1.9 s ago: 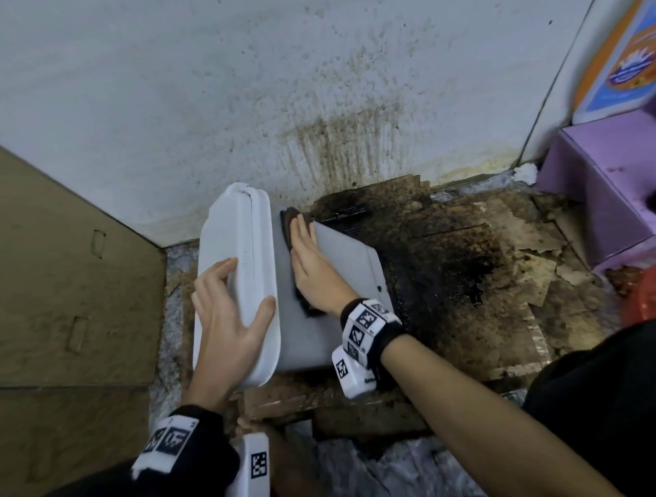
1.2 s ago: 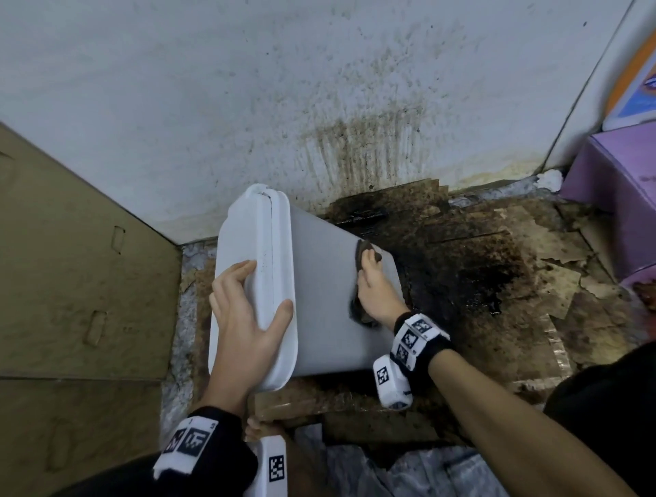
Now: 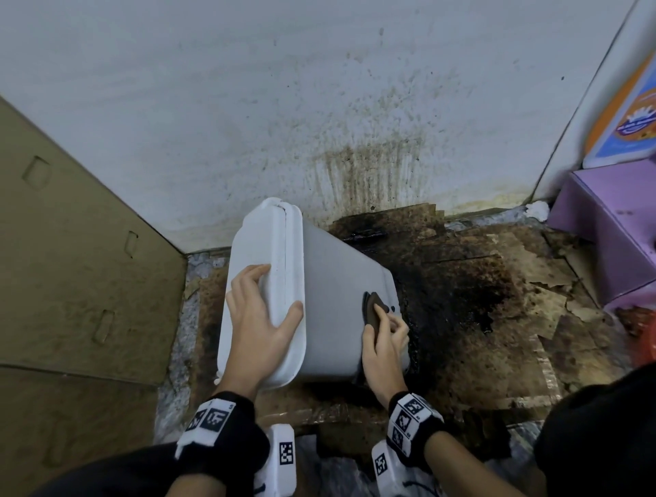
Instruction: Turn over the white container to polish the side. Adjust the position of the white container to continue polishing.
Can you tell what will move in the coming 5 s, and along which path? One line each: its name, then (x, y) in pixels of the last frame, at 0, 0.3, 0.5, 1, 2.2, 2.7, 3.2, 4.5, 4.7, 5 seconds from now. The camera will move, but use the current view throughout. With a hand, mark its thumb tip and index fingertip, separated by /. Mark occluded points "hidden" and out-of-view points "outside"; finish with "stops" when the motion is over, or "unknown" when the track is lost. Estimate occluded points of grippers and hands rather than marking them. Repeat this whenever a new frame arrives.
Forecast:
white lidded plastic bin: (308, 298) (306, 299) (312, 297) (323, 296) (385, 299) stops
dark folded sandpaper: (373, 314) (374, 310) (355, 295) (378, 280) (397, 294) (422, 225) (446, 312) (453, 293) (456, 289) (457, 289)
left hand: (298, 304)/(270, 270) (301, 303)/(274, 268) (311, 301)/(283, 265) (359, 287)/(328, 253) (348, 294)/(328, 261) (348, 297)/(330, 261) (346, 294)/(330, 261) (348, 291)/(331, 293) (362, 285)/(333, 297) (384, 295)/(334, 296)
right hand: (369, 326)/(376, 307) (374, 322)/(379, 305) (354, 310)/(356, 289) (383, 282)/(378, 264) (409, 329)/(396, 293) (426, 244)/(417, 217) (455, 328)/(453, 291) (453, 282)/(438, 276) (441, 274)/(436, 281) (423, 290)/(436, 282)

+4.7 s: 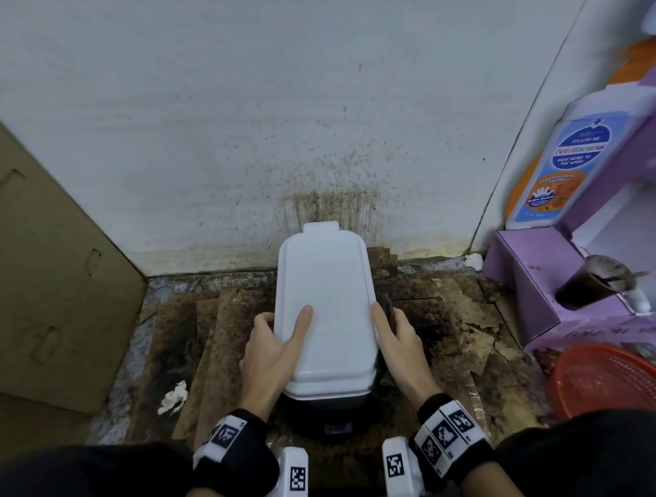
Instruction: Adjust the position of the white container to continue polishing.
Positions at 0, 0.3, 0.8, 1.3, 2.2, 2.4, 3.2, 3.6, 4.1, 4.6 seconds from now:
white lidded plastic bin: (328, 323) (329, 325) (329, 330) (323, 328) (336, 336) (333, 332) (337, 328) (341, 327) (330, 326) (330, 326)
dark folded sandpaper: (386, 318) (388, 318) (383, 344) (391, 261) (429, 307) (427, 301) (425, 338) (473, 321) (385, 275) (382, 265)
left hand: (309, 309)/(286, 321) (327, 318)/(286, 320) (293, 311)/(283, 310) (291, 342)/(252, 342) (274, 316)/(263, 303) (265, 310)/(256, 302) (269, 306)/(260, 292) (261, 293)/(252, 282) (258, 295)/(254, 276) (257, 298)/(254, 276)
right hand: (376, 304)/(371, 310) (360, 317)/(373, 311) (353, 335)/(377, 328) (392, 252)/(399, 257) (403, 293)/(432, 298) (426, 291)/(427, 295) (445, 299)/(433, 298) (482, 321)/(481, 316) (375, 293)/(387, 270) (349, 289)/(360, 257)

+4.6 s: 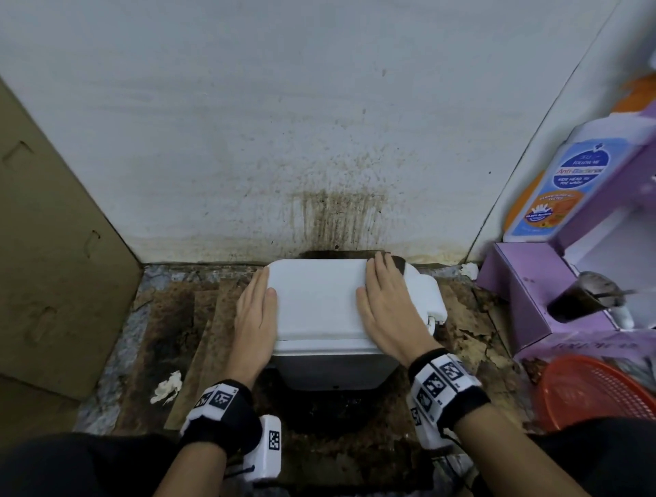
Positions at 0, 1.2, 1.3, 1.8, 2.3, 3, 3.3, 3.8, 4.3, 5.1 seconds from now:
white lidded plastic bin: (341, 322) (348, 322) (350, 322) (311, 314) (280, 308) stops
dark folded sandpaper: (396, 266) (444, 305) (444, 309) (393, 295) (339, 291) (298, 262) (341, 311) (295, 261) (318, 287) (290, 267)
left hand: (270, 290)/(267, 269) (270, 290)/(268, 269) (275, 284)/(267, 258) (365, 273)/(336, 245) (300, 257)/(270, 223) (279, 251)/(253, 219) (278, 250)/(252, 220) (278, 251)/(251, 220) (270, 249)/(246, 220) (274, 254)/(249, 221)
right hand: (362, 287)/(373, 257) (443, 286)/(445, 275) (445, 289)/(446, 278) (399, 278)/(388, 263) (351, 270)/(345, 249) (303, 280)/(302, 253) (347, 306)/(348, 290) (299, 265)/(299, 246) (323, 298)/(323, 277) (297, 285)/(297, 256)

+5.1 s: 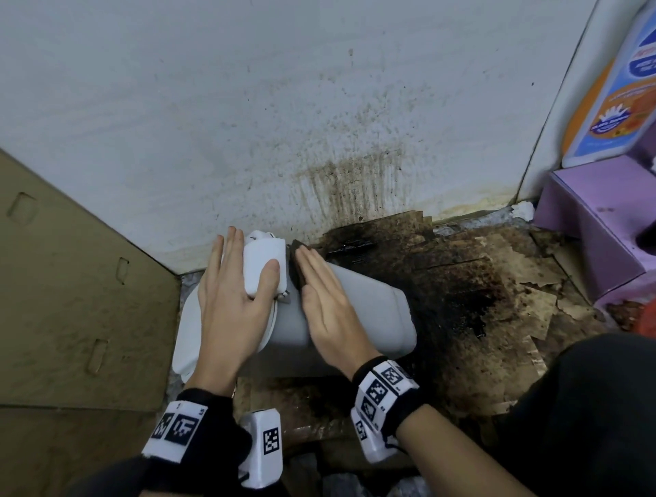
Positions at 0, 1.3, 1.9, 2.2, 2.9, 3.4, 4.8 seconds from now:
dark folded sandpaper: (297, 266) (364, 283) (314, 266) (329, 274) (297, 259) (380, 290) (294, 261)
right hand: (309, 286)/(304, 252) (371, 290)/(365, 268) (318, 276)/(318, 250) (336, 284)/(332, 258) (299, 279)/(299, 247) (385, 295)/(381, 276) (300, 279)/(293, 249)

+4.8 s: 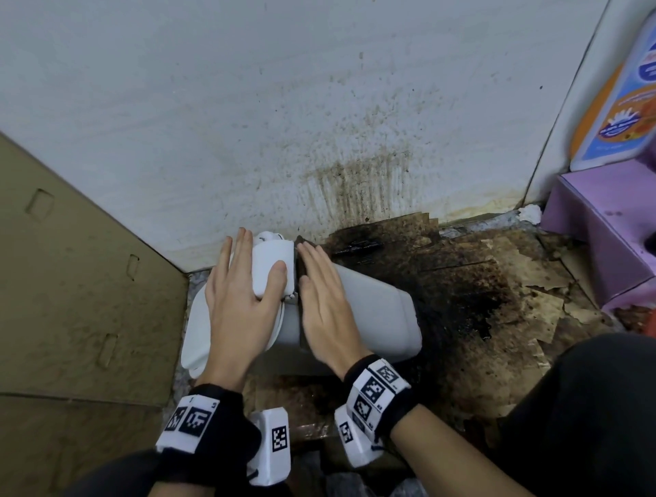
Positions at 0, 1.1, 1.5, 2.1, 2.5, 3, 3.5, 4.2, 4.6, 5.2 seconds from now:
dark folded sandpaper: (302, 258) (310, 261) (379, 298) (312, 261) (333, 271) (386, 296) (317, 262) (389, 295) (400, 299) (407, 297)
left hand: (276, 264)/(249, 228) (282, 262)/(254, 228) (281, 260)/(255, 226) (285, 260)/(257, 226) (278, 262)/(252, 227) (280, 261)/(254, 227) (281, 263)/(254, 227) (283, 263)/(257, 226) stops
right hand: (308, 276)/(302, 246) (315, 277)/(310, 249) (387, 298)/(380, 277) (314, 278)/(313, 247) (339, 283)/(334, 254) (386, 295)/(387, 277) (322, 268)/(318, 245) (391, 292)/(389, 277) (402, 292)/(397, 280) (412, 282)/(408, 275)

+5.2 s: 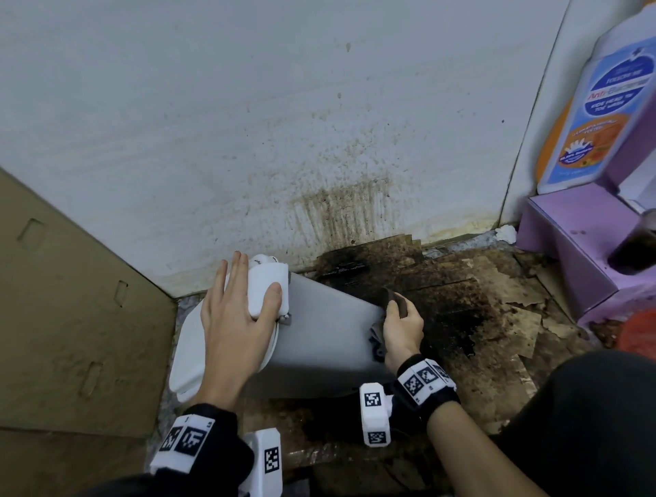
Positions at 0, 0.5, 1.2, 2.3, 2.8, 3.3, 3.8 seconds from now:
white lidded plastic bin: (284, 334) (281, 336) (336, 333) (365, 342) (359, 347) (360, 346) (349, 354)
dark folded sandpaper: (390, 316) (334, 275) (431, 270) (489, 344) (461, 297) (468, 329) (432, 347)
left hand: (270, 286)/(244, 253) (291, 277)/(273, 242) (250, 303)/(244, 303) (260, 296)/(275, 304) (288, 323)/(293, 331) (316, 315)/(298, 318) (297, 320)/(298, 324)
right hand: (393, 301)/(390, 294) (341, 250)/(332, 236) (426, 264)/(429, 248) (491, 340)/(489, 327) (456, 292)/(445, 284) (455, 318)/(448, 304) (420, 335)/(412, 321)

